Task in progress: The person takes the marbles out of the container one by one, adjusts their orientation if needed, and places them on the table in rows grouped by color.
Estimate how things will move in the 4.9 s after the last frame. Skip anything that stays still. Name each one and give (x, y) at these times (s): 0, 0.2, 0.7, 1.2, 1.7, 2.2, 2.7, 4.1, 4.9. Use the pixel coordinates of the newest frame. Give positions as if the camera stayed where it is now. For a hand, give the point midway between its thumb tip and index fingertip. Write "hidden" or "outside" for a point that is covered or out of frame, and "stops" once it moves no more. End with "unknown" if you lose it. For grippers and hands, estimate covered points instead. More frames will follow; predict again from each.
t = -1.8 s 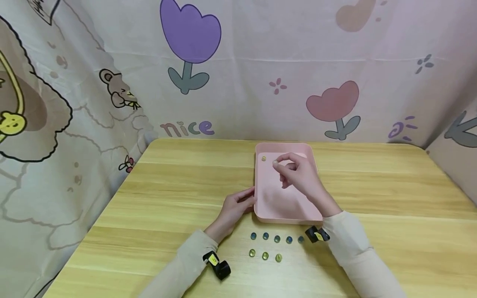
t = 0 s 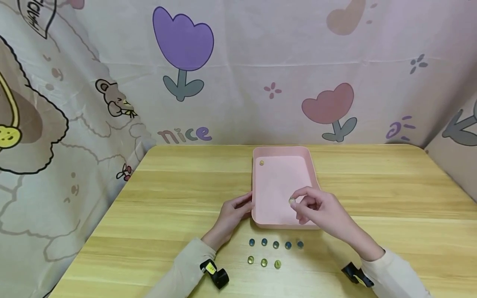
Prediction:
yellow glass marble: (292, 201) (291, 204) (296, 224) (299, 236) (295, 263) (296, 265) (293, 263) (290, 266) (290, 266)
right hand: (287, 205) (285, 208) (292, 228) (296, 243) (293, 271) (292, 272) (289, 268) (285, 271) (290, 267)

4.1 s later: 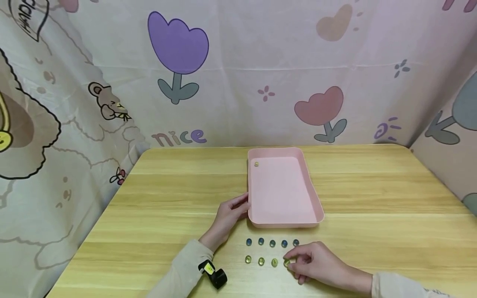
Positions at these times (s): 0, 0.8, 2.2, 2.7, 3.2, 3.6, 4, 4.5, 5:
right hand: (282, 269) (287, 265) (293, 203) (282, 184) (269, 165) (257, 156) (253, 164) stops

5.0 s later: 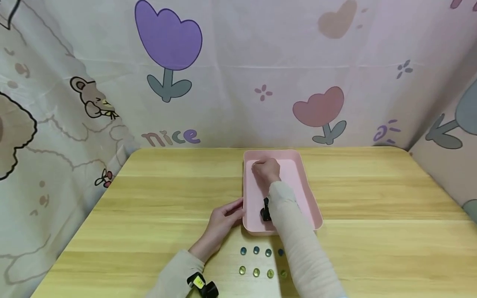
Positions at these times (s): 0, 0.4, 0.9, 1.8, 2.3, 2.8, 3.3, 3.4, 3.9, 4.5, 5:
yellow glass marble: (252, 165) (251, 162) (253, 159) (281, 185) (290, 200) (292, 214) (292, 222) (294, 223) (292, 223) (299, 238) (302, 237)
right hand: (249, 166) (247, 163) (250, 161) (276, 187) (286, 204) (286, 218) (287, 226) (289, 227) (287, 227) (293, 241) (298, 241)

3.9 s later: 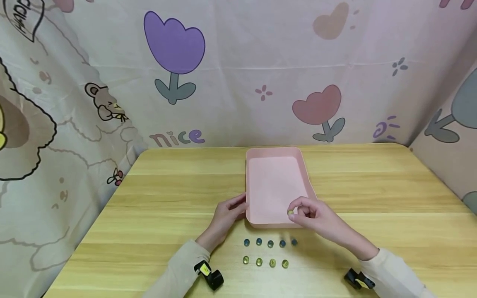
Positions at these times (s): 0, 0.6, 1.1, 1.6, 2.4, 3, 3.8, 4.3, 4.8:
yellow glass marble: (291, 213) (296, 226) (300, 226) (303, 230) (302, 253) (301, 260) stops
right hand: (287, 217) (292, 230) (296, 230) (300, 235) (298, 260) (298, 268) stops

